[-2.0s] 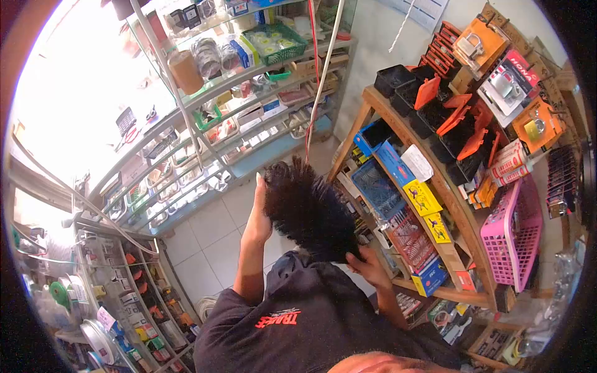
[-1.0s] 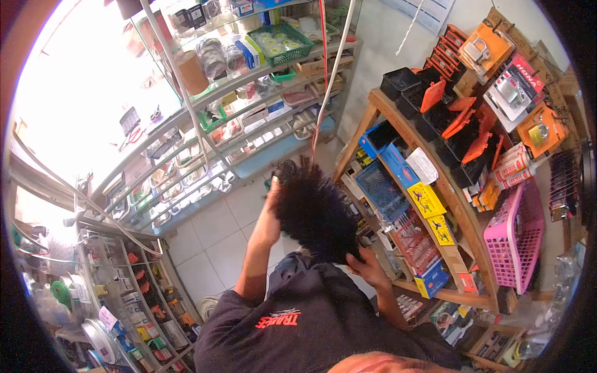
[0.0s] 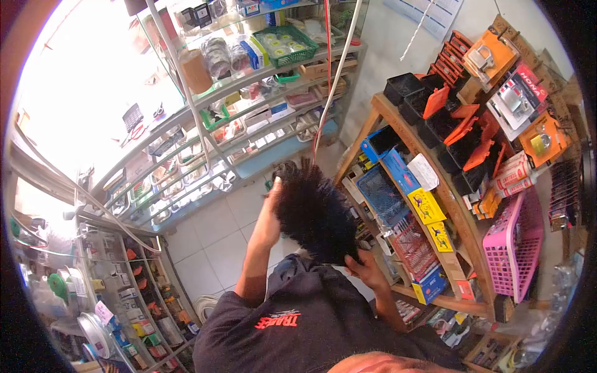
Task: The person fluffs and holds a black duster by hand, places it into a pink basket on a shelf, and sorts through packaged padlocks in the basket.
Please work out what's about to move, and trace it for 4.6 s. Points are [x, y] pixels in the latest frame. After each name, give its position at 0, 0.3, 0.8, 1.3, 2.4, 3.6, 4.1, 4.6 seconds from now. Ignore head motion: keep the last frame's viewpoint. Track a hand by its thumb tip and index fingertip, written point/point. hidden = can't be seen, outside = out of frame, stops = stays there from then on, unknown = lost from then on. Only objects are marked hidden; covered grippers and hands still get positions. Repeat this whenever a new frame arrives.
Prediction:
black feather duster with pink handle: [317, 216] [318, 215] [323, 210] [336, 207] [331, 206] [334, 202] [345, 200] [344, 198]
left hand: [272, 182]/[292, 172] [276, 179]/[297, 173] [283, 170]/[307, 165] [300, 174]/[318, 166] [300, 166]/[320, 159] [303, 165]/[318, 163] [323, 160]/[338, 163] [307, 150]/[337, 148]
right hand: [347, 257]/[346, 264] [349, 256]/[349, 264] [355, 251]/[356, 261] [358, 250]/[358, 252] [361, 250]/[361, 262] [360, 244]/[362, 258] [362, 245]/[365, 258] [371, 245]/[372, 256]

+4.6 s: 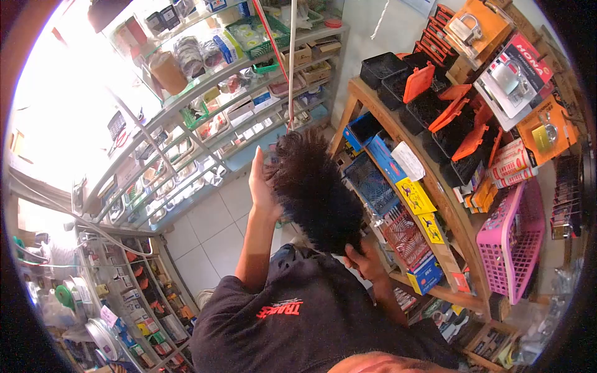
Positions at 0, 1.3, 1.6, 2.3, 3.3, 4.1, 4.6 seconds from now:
black feather duster with pink handle: [315, 196] [295, 218] [325, 203] [298, 209] [307, 199] [337, 179] [316, 185]
brass padlock on dark blue card: hidden [279, 165] [276, 164] [267, 160] hidden hidden hidden
left hand: [263, 151]/[296, 146] [260, 165]/[296, 155] [277, 170]/[274, 152] [231, 167]/[271, 148] [244, 151]/[284, 135] [284, 121]/[319, 117] [276, 125]/[312, 119]
right hand: [345, 246]/[347, 257] [335, 262]/[338, 265] [348, 260]/[347, 266] [333, 256]/[339, 263] [336, 248]/[333, 248] [347, 235]/[344, 230] [335, 241]/[331, 238]

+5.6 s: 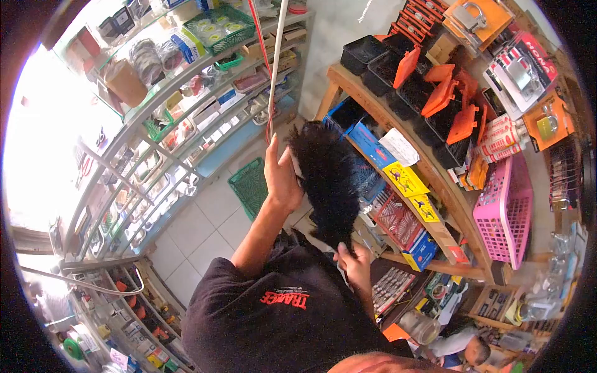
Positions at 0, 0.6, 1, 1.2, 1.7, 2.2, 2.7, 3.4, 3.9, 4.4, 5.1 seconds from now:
black feather duster with pink handle: [328, 185] [305, 197] [428, 216] [503, 240] [521, 207] [513, 201] [513, 201] [513, 201] [513, 201] [513, 201] [522, 197]
brass padlock on dark blue card: hidden [324, 145] [333, 154] [334, 153] [344, 159] [382, 182] [455, 220] [572, 247] [567, 218] [563, 206] [563, 206]
left hand: [274, 134]/[315, 128] [288, 130]/[325, 126] [313, 126]/[345, 130] [316, 125]/[347, 129] [337, 133]/[359, 129] [387, 165]/[388, 158] [460, 219]/[468, 191] unknown
right hand: [339, 245]/[337, 254] [340, 247]/[338, 256] [418, 272]/[413, 271] [475, 281]/[485, 272] [525, 223]/[528, 214] [481, 237]/[486, 218] [448, 242]/[460, 226] unknown

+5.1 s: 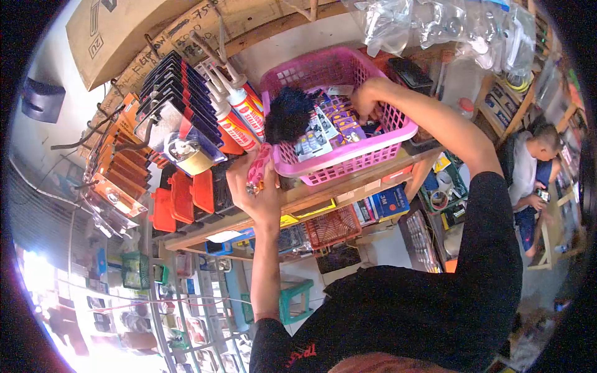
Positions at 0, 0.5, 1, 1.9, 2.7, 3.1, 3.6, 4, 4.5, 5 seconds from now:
black feather duster with pink handle: [285, 121] [293, 117] [292, 119] [293, 119] [275, 123] [281, 181] [269, 280] [250, 315] [263, 308] [280, 302]
small brass padlock on dark blue card: hidden hidden [328, 80] [291, 216] [264, 273] [252, 300] [251, 302] [252, 306] [254, 310] [256, 315]
left hand: [271, 162]/[254, 156] [297, 160]/[281, 160] [296, 159]/[278, 157] [275, 203]/[291, 174] [240, 264]/[259, 257] [234, 300]/[245, 297] [229, 301]/[251, 290] [217, 312]/[225, 295] [218, 314]/[223, 298] [241, 313]/[247, 294]
right hand: [365, 128]/[372, 118] [346, 93]/[345, 87] [336, 75]/[333, 77] [312, 191]/[311, 175] [294, 129]/[294, 130] [328, 256]/[326, 232] [309, 307]/[318, 314] [288, 322]/[297, 325] [313, 319]/[312, 313] [333, 308]/[339, 310]

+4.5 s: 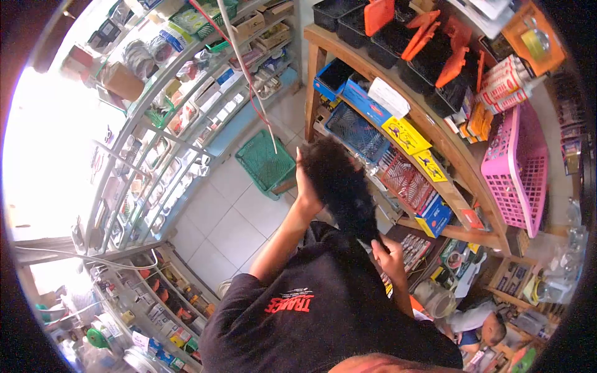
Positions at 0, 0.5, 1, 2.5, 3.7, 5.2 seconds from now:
black feather duster with pink handle: [341, 189] [375, 208] [390, 203] [395, 186] [369, 194] [371, 193]
small brass padlock on dark blue card: [336, 184] [342, 195] hidden [384, 143] [382, 143] [392, 148]
left hand: [300, 148]/[338, 144] [330, 176]/[361, 168] [365, 157]/[396, 157] [373, 125]/[408, 132] [355, 129]/[409, 142] [364, 134]/[418, 152]
right hand: [371, 247]/[369, 239] [396, 257]/[394, 261] [406, 251]/[404, 257] [399, 247]/[399, 250] [391, 251]/[390, 250] [383, 245]/[385, 255]

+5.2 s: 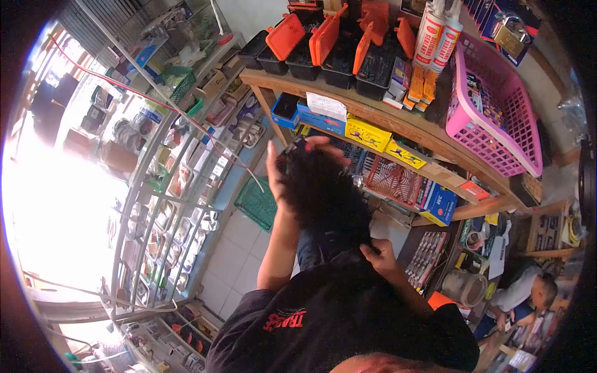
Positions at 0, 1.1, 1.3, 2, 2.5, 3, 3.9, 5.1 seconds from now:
black feather duster with pink handle: [326, 198] [341, 196] [346, 204] [338, 200] [342, 198] [346, 158] [336, 159] [326, 175]
small brass padlock on dark blue card: [298, 146] [330, 142] [305, 152] [294, 150] [291, 158] hidden hidden hidden
left hand: [269, 145]/[326, 139] [301, 140]/[355, 143] [268, 131]/[320, 126] [271, 138]/[317, 136] [274, 144]/[325, 138] [330, 174]/[355, 167] [308, 146]/[342, 135] [285, 143]/[327, 123]
right hand: [361, 246]/[369, 256] [375, 247]/[380, 251] [380, 243]/[390, 253] [373, 248]/[382, 258] [369, 245]/[374, 250] [372, 229]/[370, 220] [364, 240]/[368, 245] [358, 247]/[364, 250]

